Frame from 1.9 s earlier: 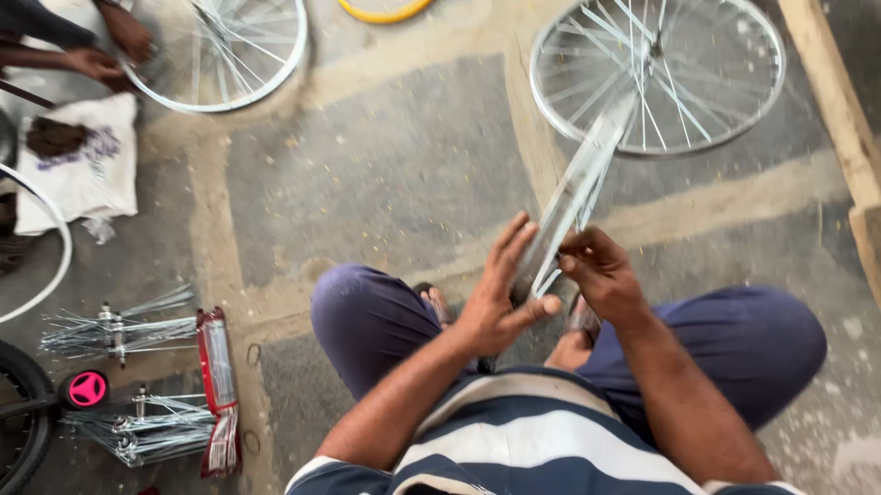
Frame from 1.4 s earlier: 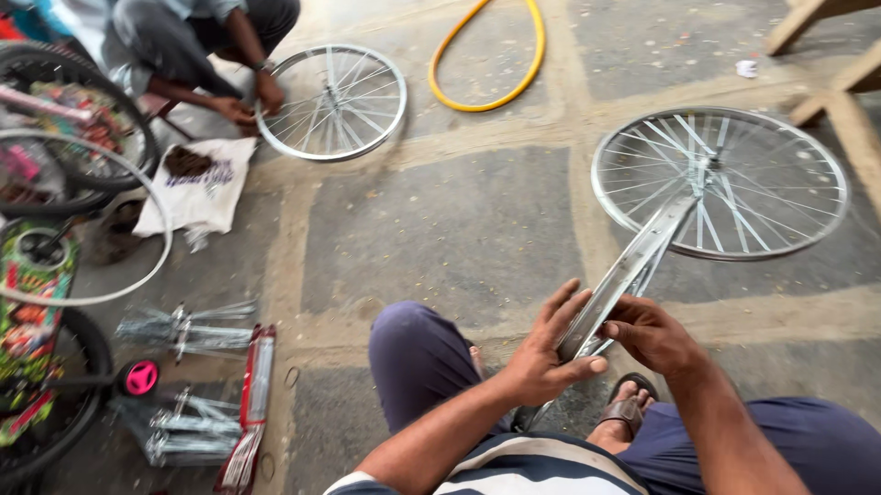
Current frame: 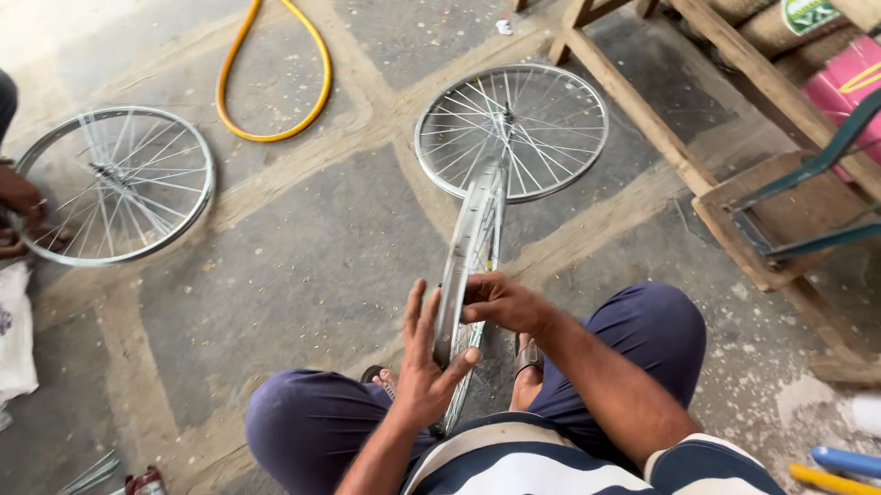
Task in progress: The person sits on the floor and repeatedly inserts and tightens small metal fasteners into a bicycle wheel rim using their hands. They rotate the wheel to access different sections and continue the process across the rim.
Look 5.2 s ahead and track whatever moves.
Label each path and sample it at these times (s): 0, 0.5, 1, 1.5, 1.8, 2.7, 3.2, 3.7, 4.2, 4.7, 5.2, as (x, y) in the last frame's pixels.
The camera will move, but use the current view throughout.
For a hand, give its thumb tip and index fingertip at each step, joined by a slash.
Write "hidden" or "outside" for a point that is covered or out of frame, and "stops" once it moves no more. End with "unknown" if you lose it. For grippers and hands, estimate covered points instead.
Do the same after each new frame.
right hand: (463, 319)/(451, 299) (490, 307)/(480, 276) (460, 325)/(455, 304) (468, 321)/(453, 300) (461, 320)/(472, 308) (468, 320)/(465, 294) (456, 322)/(450, 300) (457, 317)/(471, 301) (475, 314)/(456, 291) (461, 312)/(464, 299) (456, 314)/(472, 297)

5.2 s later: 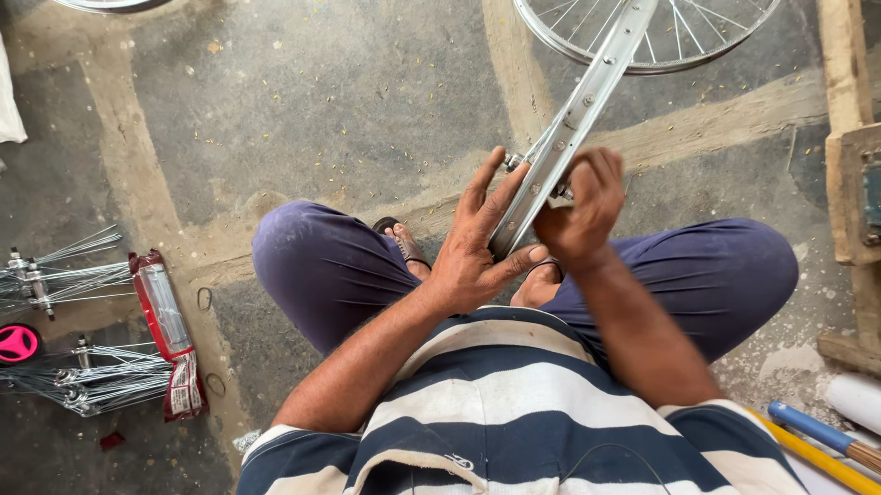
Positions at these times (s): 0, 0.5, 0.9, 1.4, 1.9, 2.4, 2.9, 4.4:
small metal spoke key: (560, 198) (558, 200) (556, 202) (560, 185) (554, 184) (548, 184) (572, 178) hidden
left hand: (544, 260)/(522, 169) (541, 255)/(515, 166) (545, 255)/(521, 168) (541, 253)/(516, 164) (540, 251)/(516, 162) (545, 235)/(511, 138) (526, 233)/(520, 139) (539, 236)/(504, 137)
right hand: (524, 190)/(550, 175) (543, 194)/(526, 160) (526, 189)/(547, 180) (527, 201)/(527, 162) (545, 187)/(528, 164) (532, 186)/(532, 163) (562, 181)/(562, 159) (545, 168)/(541, 144)

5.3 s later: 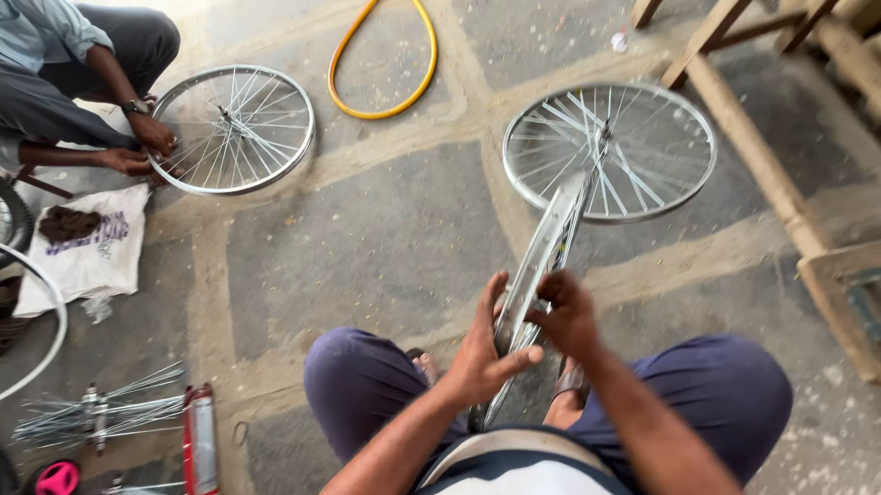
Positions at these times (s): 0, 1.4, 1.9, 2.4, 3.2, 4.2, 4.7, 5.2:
silver spoked bicycle wheel: (540, 282) (543, 305) (550, 298) (551, 302) (569, 302) (566, 291) (571, 293) (555, 293)
small metal spoke key: hidden hidden hidden hidden (585, 322) (576, 316) (570, 315) (565, 314)
left hand: (538, 357)/(494, 273) (554, 296)/(568, 297) (546, 304)/(563, 303) (545, 311)/(562, 305) (552, 307)/(575, 309) (540, 304)/(561, 306) (542, 314)/(568, 308) (526, 286)/(543, 285)
right hand: (521, 307)/(528, 288) (555, 311)/(552, 275) (551, 316)/(544, 280) (548, 322)/(556, 280) (559, 335)/(553, 298) (540, 316)/(567, 285) (564, 328)/(554, 301) (531, 310)/(551, 287)

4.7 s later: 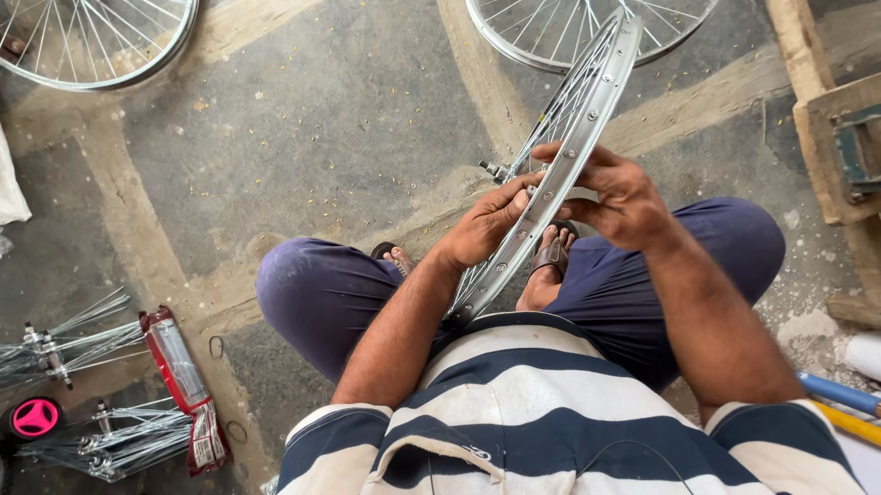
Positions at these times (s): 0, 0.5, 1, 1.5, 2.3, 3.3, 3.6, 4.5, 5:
silver spoked bicycle wheel: (555, 168) (536, 170) (531, 150) (522, 133) (526, 135) (508, 137) (502, 134) (518, 138) (518, 134)
small metal spoke key: (557, 197) (549, 195) hidden hidden hidden (506, 193) hidden hidden hidden
left hand: (520, 197)/(549, 183) (500, 164)/(519, 160) (556, 180)/(540, 79) (504, 245)/(486, 160) (525, 254)/(487, 170) (515, 251)/(473, 167) (512, 251)/(468, 165) (517, 262)/(479, 178) (521, 264)/(482, 179)
right hand: (549, 213)/(537, 182) (509, 195)/(533, 164) (543, 182)/(536, 171) (524, 178)/(508, 159) (522, 200)/(501, 173) (481, 195)/(493, 177) (498, 203)/(495, 178) (482, 200)/(479, 174) (483, 193)/(511, 198)

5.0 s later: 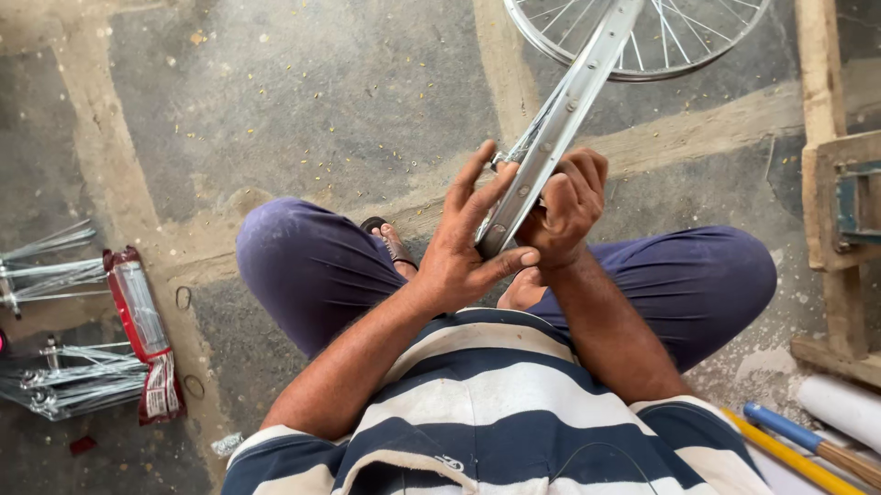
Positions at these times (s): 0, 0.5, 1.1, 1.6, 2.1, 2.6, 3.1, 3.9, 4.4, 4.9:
silver spoked bicycle wheel: (557, 127) (565, 129) (535, 152) (552, 130) (551, 128) (562, 130) (553, 135) (541, 164) (543, 160) (537, 156)
left hand: (535, 264)/(510, 168) (537, 264)/(517, 168) (536, 197)/(532, 79) (525, 241)/(499, 142) (534, 250)/(494, 144) (537, 254)/(494, 147) (540, 252)/(515, 151) (537, 251)/(505, 152) (536, 255)/(503, 156) (533, 255)/(503, 160)
right hand: (505, 183)/(535, 193) (550, 207)/(525, 171) (537, 185)/(567, 155) (546, 172)/(527, 145) (512, 178)/(518, 147) (542, 192)/(529, 163) (507, 198)/(504, 175) (501, 181)/(518, 176) (532, 196)/(509, 159) (507, 197)/(508, 169)

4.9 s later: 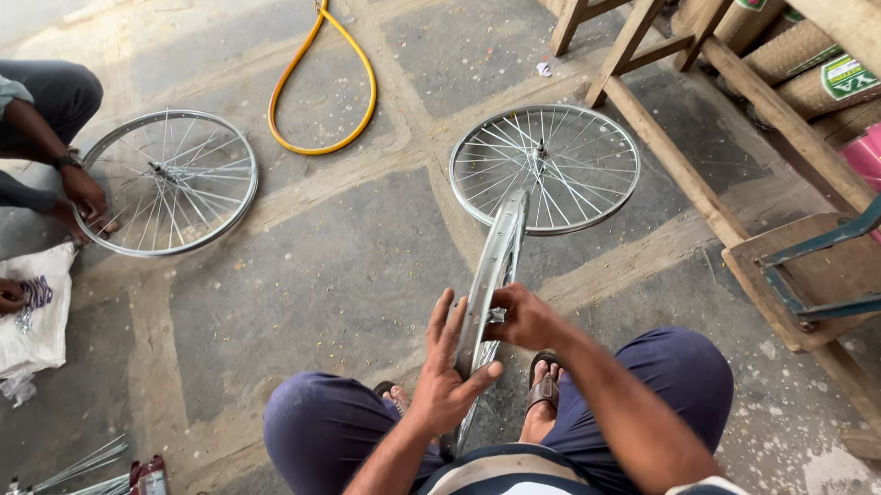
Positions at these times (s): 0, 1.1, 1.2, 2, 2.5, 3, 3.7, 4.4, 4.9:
silver spoked bicycle wheel: (490, 296) (503, 301) (505, 299) (490, 272) (489, 273) (490, 272) (487, 272) (476, 277) (482, 278)
left hand: (500, 370)/(462, 302) (510, 380)/(480, 309) (512, 380)/(482, 308) (502, 367)/(466, 299) (501, 368)/(465, 298) (500, 369)/(466, 299) (497, 367)/(463, 300) (487, 362)/(451, 297) (492, 367)/(458, 300)
right hand: (479, 332)/(476, 311) (512, 333)/(492, 315) (508, 334)/(494, 314) (488, 317)/(491, 305) (498, 315)/(485, 296) (501, 307)/(486, 297) (491, 310)/(476, 299) stops

